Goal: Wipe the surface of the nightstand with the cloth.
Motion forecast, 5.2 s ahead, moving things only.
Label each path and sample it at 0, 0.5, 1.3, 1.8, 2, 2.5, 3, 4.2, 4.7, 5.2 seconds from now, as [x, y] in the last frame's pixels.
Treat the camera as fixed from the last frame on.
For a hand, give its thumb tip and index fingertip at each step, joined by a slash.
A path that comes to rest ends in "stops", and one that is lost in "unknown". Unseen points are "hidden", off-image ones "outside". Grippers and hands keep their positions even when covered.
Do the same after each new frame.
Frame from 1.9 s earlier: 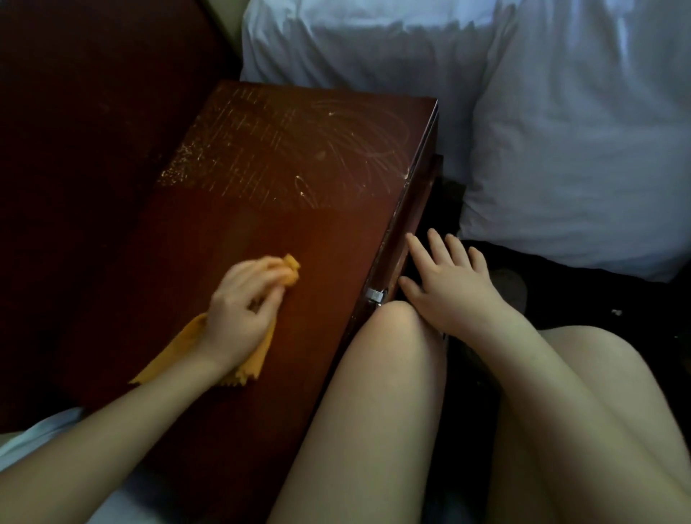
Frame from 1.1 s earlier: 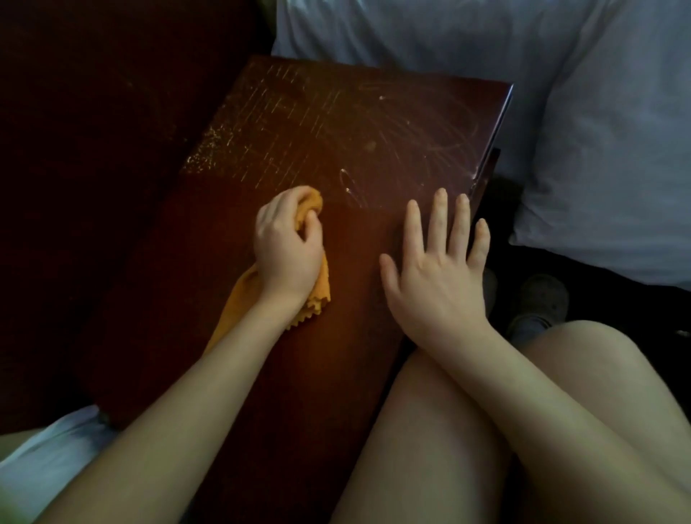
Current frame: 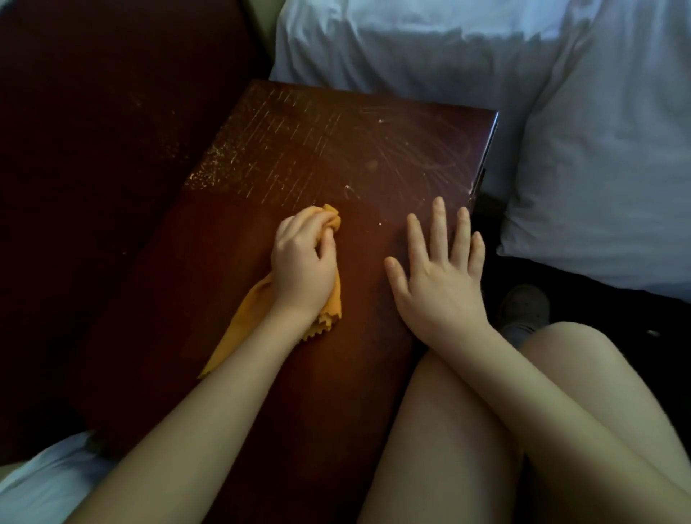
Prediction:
orange cleaning cloth: [287, 290] [288, 296] [244, 307] [270, 292] [249, 291] [288, 298] [295, 264] [313, 253] [322, 251] [319, 266]
left hand: [323, 229]/[331, 214] [344, 251]/[358, 237] [289, 257]/[299, 239] [321, 242]/[333, 226] [297, 238]/[307, 224] [340, 250]/[353, 235] [331, 205]/[341, 188] [361, 200]/[370, 185] [372, 204]/[383, 191] [371, 217]/[382, 207]
right hand: [386, 256]/[414, 206] [411, 245]/[460, 207] [391, 250]/[443, 217] [386, 249]/[443, 215] [386, 249]/[443, 215] [386, 247]/[443, 212] [386, 247]/[444, 212] [384, 247]/[443, 211] [387, 246]/[442, 213] [409, 243]/[452, 214]

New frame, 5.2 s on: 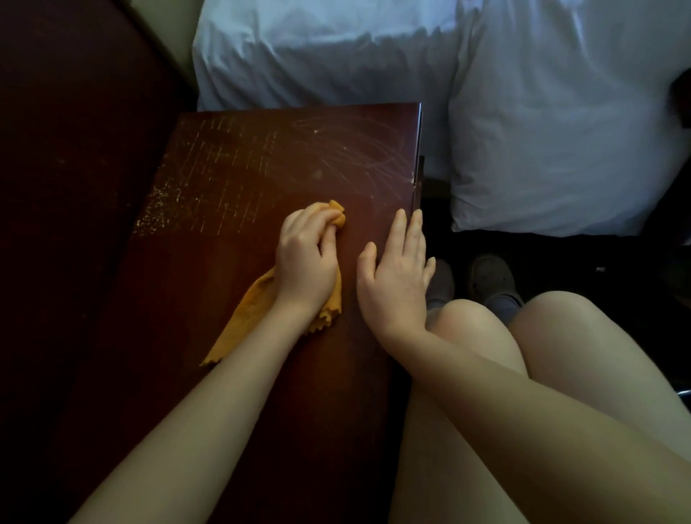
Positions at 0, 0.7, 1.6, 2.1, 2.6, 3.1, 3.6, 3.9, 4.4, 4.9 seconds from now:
orange cleaning cloth: [289, 283] [322, 273] [355, 307] [346, 273] [234, 351] [197, 305] [203, 321] [221, 288] [220, 296] [201, 313]
left hand: [328, 225]/[336, 214] [347, 215]/[352, 200] [410, 264]/[423, 250] [385, 214]/[392, 197] [270, 286]/[278, 268] [200, 249]/[204, 232] [226, 259]/[235, 245] [236, 228]/[243, 213] [234, 233]/[243, 220] [220, 247]/[228, 233]
right hand: [369, 241]/[402, 205] [425, 261]/[456, 232] [427, 257]/[456, 231] [423, 257]/[449, 229] [361, 280]/[383, 234] [328, 280]/[367, 233] stops

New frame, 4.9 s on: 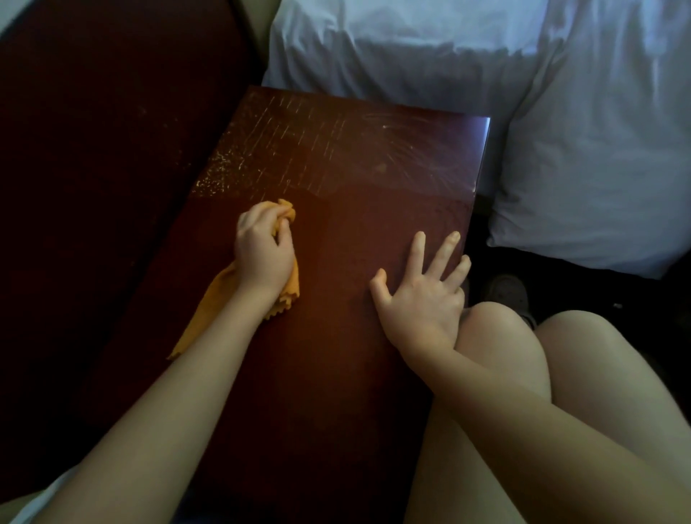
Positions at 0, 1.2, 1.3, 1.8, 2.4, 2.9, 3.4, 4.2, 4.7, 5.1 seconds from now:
orange cleaning cloth: [250, 279] [264, 285] [268, 274] [270, 288] [276, 282] [305, 267] [306, 244] [317, 254] [327, 241] [316, 240]
left hand: [279, 220]/[287, 208] [299, 232]/[309, 218] [293, 215]/[301, 204] [307, 233]/[317, 219] [311, 228]/[321, 214] [345, 216]/[355, 202] [332, 186]/[337, 173] [368, 218]/[383, 210] [374, 194]/[384, 182] [360, 189]/[370, 179]

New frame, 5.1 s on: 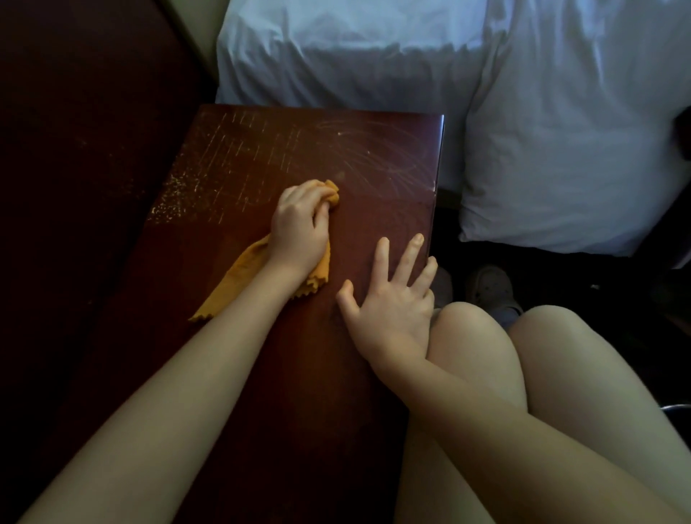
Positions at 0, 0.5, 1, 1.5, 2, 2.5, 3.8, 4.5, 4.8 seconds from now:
orange cleaning cloth: [281, 257] [279, 264] [317, 270] [334, 253] [338, 252] [340, 278] [360, 265] [367, 253] [371, 275]
left hand: [320, 200]/[329, 189] [330, 214]/[340, 204] [368, 225]/[379, 214] [367, 196]/[371, 181] [361, 196]/[363, 183] [378, 224]/[383, 210] [397, 208]/[402, 196] [404, 196]/[410, 186] [429, 235]/[440, 229]
right hand: [346, 280]/[385, 237] [349, 276]/[385, 236] [380, 277]/[405, 235] [404, 277]/[431, 235] [407, 281]/[434, 238] [421, 278]/[448, 239] [432, 274]/[456, 239] [448, 269]/[474, 237] [437, 272]/[463, 234]

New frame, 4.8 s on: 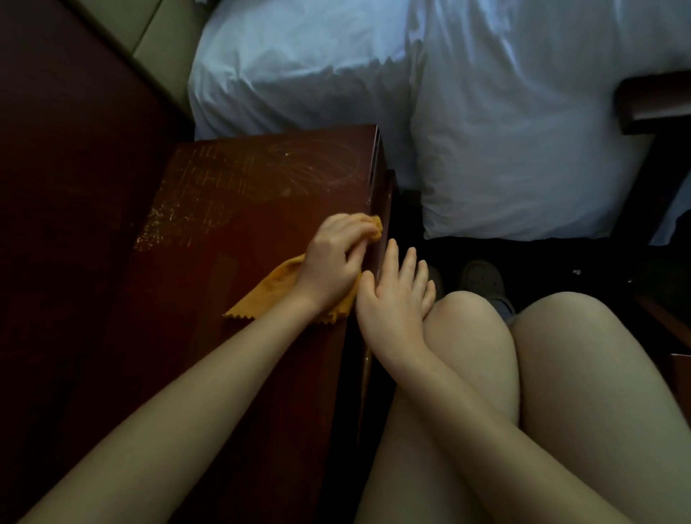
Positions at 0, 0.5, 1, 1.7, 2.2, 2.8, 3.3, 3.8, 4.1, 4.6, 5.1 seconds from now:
orange cleaning cloth: [311, 279] [189, 348] [148, 317] [128, 302] [125, 311] [130, 297] [131, 284] [133, 284] [131, 306] [148, 297] [150, 287]
left hand: [360, 238]/[373, 231] [202, 294]/[210, 280] [128, 272]/[133, 259] [133, 253]/[134, 256] [135, 266]/[139, 261] [137, 252]/[142, 250] [142, 244]/[148, 242] [133, 241]/[139, 236] [153, 260]/[158, 258] [161, 251]/[167, 247] [142, 243]/[146, 239]
right hand: [368, 271]/[394, 234] [308, 298]/[310, 252] [255, 354]/[254, 314] [257, 351]/[259, 313] [258, 349]/[251, 308] [260, 349]/[254, 308] stops

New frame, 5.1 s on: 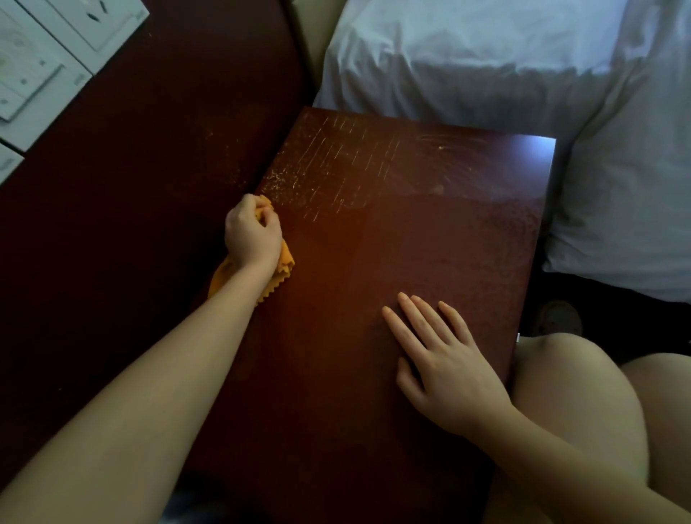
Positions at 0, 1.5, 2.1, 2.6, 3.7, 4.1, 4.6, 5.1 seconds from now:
orange cleaning cloth: [257, 255] [243, 249] [248, 256] [257, 256] [275, 264] [279, 301] [304, 268] [302, 272]
left hand: [262, 207]/[264, 203] [270, 208]/[273, 209] [281, 217]/[284, 217] [286, 211]/[291, 212] [278, 213]/[282, 209] [319, 250]/[324, 253] [327, 217]/[330, 218] [302, 217]/[304, 214]
right hand: [401, 358]/[391, 311] [400, 359]/[391, 312] [400, 358]/[390, 313] [399, 357]/[391, 314] [398, 357]/[391, 317] [399, 359]/[393, 319] [401, 359]/[389, 321] [395, 316]/[368, 272]

